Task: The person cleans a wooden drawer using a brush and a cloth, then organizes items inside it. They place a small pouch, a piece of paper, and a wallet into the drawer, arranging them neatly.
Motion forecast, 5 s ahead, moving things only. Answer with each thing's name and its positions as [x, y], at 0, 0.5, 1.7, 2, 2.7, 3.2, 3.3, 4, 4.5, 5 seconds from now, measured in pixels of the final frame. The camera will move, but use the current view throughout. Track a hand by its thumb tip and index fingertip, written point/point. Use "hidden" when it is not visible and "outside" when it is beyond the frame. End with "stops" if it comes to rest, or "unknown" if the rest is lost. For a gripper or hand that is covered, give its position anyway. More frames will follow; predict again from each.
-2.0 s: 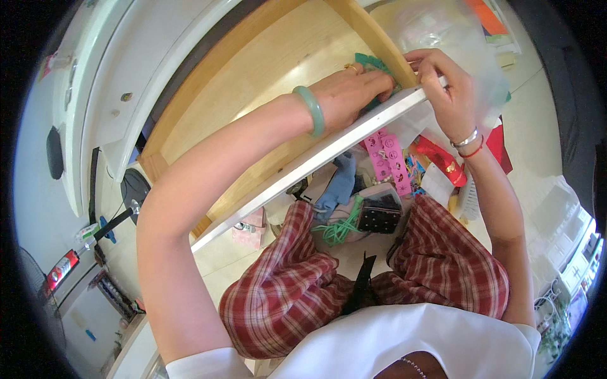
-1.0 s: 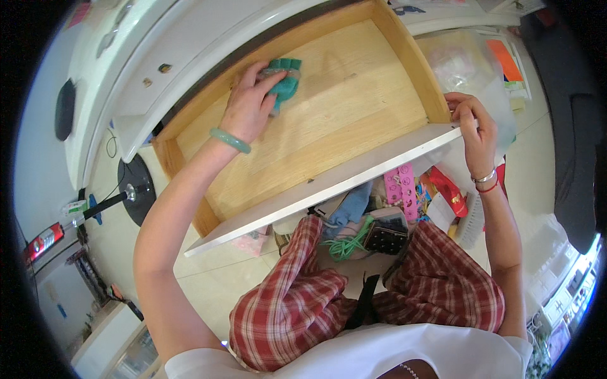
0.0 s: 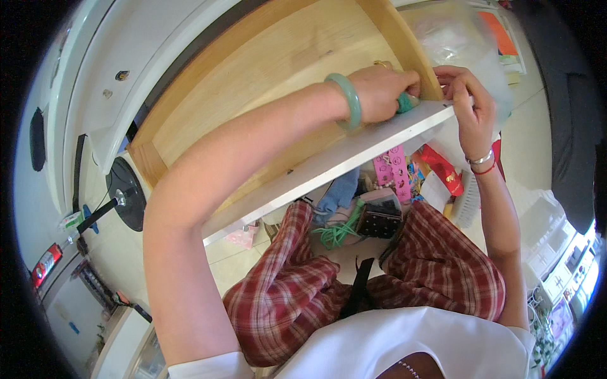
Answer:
green cleaning cloth: [405, 101] [383, 197] [395, 84] [368, 98] [252, 57] [317, 7] [320, 7] [412, 136] [177, 132] [282, 149]
left hand: [392, 103]/[408, 95] [390, 248]/[408, 239] [380, 106]/[404, 78] [365, 111]/[388, 97] [270, 98]/[263, 67] [363, 32]/[345, 2] [359, 28]/[345, 10] [446, 207]/[454, 197] [163, 144]/[163, 129] [271, 161]/[273, 147]
right hand: [455, 82]/[445, 84] [456, 78]/[441, 74] [455, 82]/[443, 76] [452, 78]/[440, 72] [442, 83]/[435, 75] [442, 80]/[438, 74] [442, 79]/[438, 74] [470, 71]/[451, 69] [477, 100]/[461, 95] [438, 102]/[433, 76]

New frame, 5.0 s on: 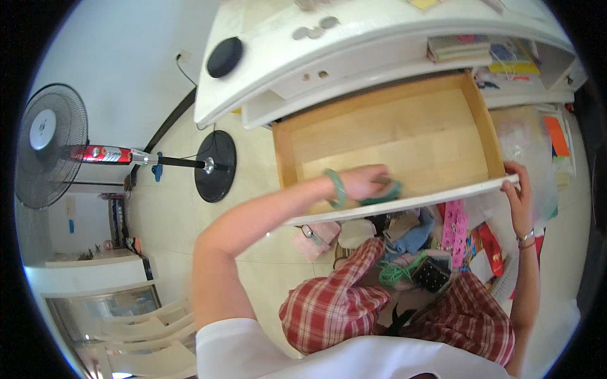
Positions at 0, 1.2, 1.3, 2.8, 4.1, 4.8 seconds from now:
green cleaning cloth: [382, 193] [487, 264] stops
silver coins: [316, 29] [315, 29] [318, 28] [341, 201] [319, 204] [319, 204]
round black zip case: [225, 57] [225, 57] [225, 57] hidden [260, 100] [418, 178]
white wristwatch: outside outside outside hidden outside [462, 143]
left hand: [384, 190]/[387, 182] [322, 35]/[309, 24] [326, 36]/[313, 23] [321, 204]/[326, 204] [275, 119]/[260, 69] [426, 196]/[441, 163]
right hand: [506, 183]/[506, 164] [419, 49]/[415, 40] [393, 31]/[390, 21] [343, 199]/[340, 197] outside [465, 164]/[455, 148]

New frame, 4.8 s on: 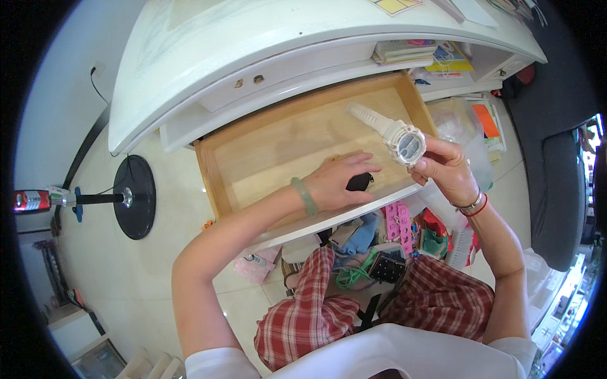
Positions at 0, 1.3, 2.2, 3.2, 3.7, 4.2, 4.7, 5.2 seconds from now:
white wristwatch: [406, 143] [256, 145] stops
long pink case: [450, 9] outside [405, 92] [398, 103] [411, 119] stops
white sticker label sheet: outside outside [443, 17] [354, 137] [370, 152] [348, 7] outside outside
small white and blue box: hidden hidden outside outside outside [453, 6] [392, 118] [408, 126]
small tape roll: hidden outside outside outside outside outside outside [403, 33]
left hand: [368, 198]/[378, 162] [225, 152]/[230, 151] [349, 52]/[372, 59] [328, 132]/[326, 130] [349, 138]/[342, 132] [289, 6]/[270, 2] outside [387, 51]/[377, 43]
right hand: [414, 164]/[401, 150] [441, 7]/[444, 4] [426, 114]/[433, 100] [404, 127]/[408, 110] [447, 18]/[448, 15] [451, 34]/[455, 35] [399, 132]/[400, 125] [430, 101]/[431, 106]

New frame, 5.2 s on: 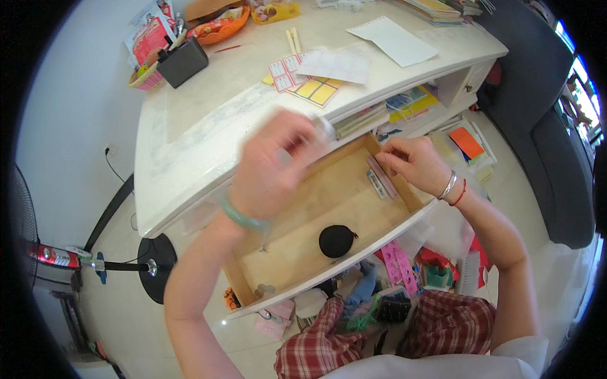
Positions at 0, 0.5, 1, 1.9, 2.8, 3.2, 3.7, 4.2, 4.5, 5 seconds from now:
small tape roll: [321, 130] [346, 168] [350, 159] hidden [346, 161] [346, 161] [346, 161] [346, 161] hidden hidden
white notebook paper: [393, 41] [393, 41] [387, 36] [418, 147] [308, 198] [308, 198] [309, 199] [309, 208] stops
left hand: [316, 146]/[310, 140] [347, 179]/[346, 174] [349, 170]/[347, 163] [416, 154]/[410, 150] [305, 217]/[318, 211] [294, 214]/[320, 224] [302, 232]/[303, 206] [305, 251]/[301, 229] [318, 310]/[322, 295] [323, 317]/[326, 304]
right hand: [379, 162]/[385, 163] [402, 208]/[404, 206] [395, 71]/[403, 56] [461, 171]/[450, 163] [432, 180]/[424, 177] [360, 211]/[349, 201] [344, 214]/[329, 205] [369, 217]/[362, 205] [410, 268]/[402, 257] [407, 316]/[383, 309]

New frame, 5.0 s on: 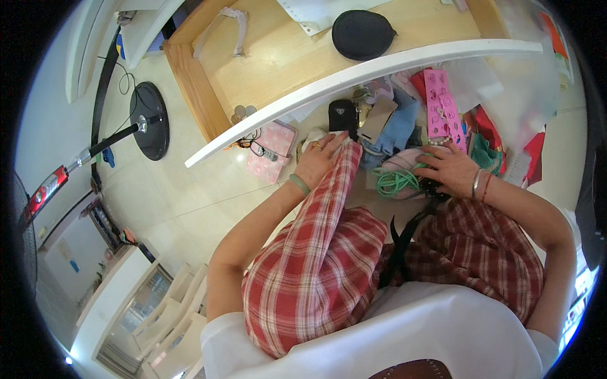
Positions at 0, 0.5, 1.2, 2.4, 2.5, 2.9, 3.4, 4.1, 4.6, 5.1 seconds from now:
black zippered pouch with triangle logo: [342, 116] [357, 124] [474, 138] [479, 123] [485, 131] [493, 131] [497, 148] [473, 142] [450, 165] [442, 167]
left hand: [336, 159]/[344, 142] [352, 132]/[338, 114] [429, 135]/[420, 105] [439, 133]/[437, 97] [446, 140]/[446, 101] [447, 137]/[442, 97] [438, 103]/[454, 112] [446, 139]/[446, 124] [442, 180]/[447, 153] [421, 181]/[422, 138]
right hand: [439, 192]/[415, 170] [452, 158]/[445, 141] [454, 161]/[462, 120] [465, 132]/[473, 116] [463, 128]/[472, 112] [472, 125]/[475, 109] [473, 145]/[473, 116] [480, 178]/[485, 135] [475, 178]/[478, 162] [480, 178]/[484, 170]

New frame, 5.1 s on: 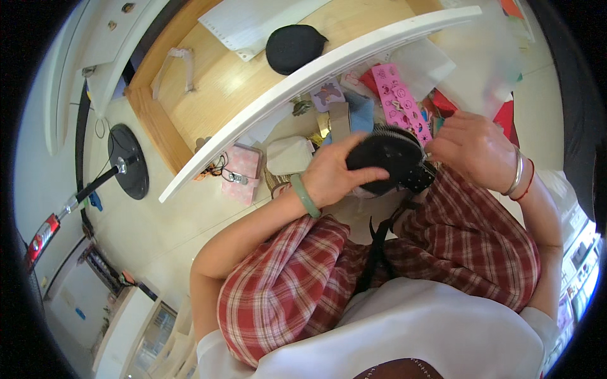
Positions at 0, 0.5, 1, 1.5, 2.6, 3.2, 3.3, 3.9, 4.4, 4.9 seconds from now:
black zippered pouch with triangle logo: [385, 159] [395, 146] [391, 127] hidden hidden hidden hidden hidden [476, 116] hidden
black studded wallet: [419, 177] [419, 177] [416, 165] [472, 101] [481, 113] [485, 101] [482, 102] [494, 106] [506, 110] [494, 111]
left hand: [382, 177]/[377, 134] [400, 168]/[403, 126] [398, 122]/[403, 109] [461, 69]/[457, 59] [482, 119]/[473, 69] [491, 120]/[476, 61] [487, 116]/[470, 62] [501, 93]/[484, 75] [491, 142]/[503, 89] [478, 109]/[480, 94]
right hand: [440, 161]/[442, 151] [433, 158]/[432, 146] [423, 175]/[433, 153] [473, 123]/[486, 106] [483, 139]/[487, 93] [477, 126]/[489, 94] [475, 122]/[488, 96] [497, 132]/[498, 99] [522, 123]/[503, 92] [511, 119]/[494, 106]

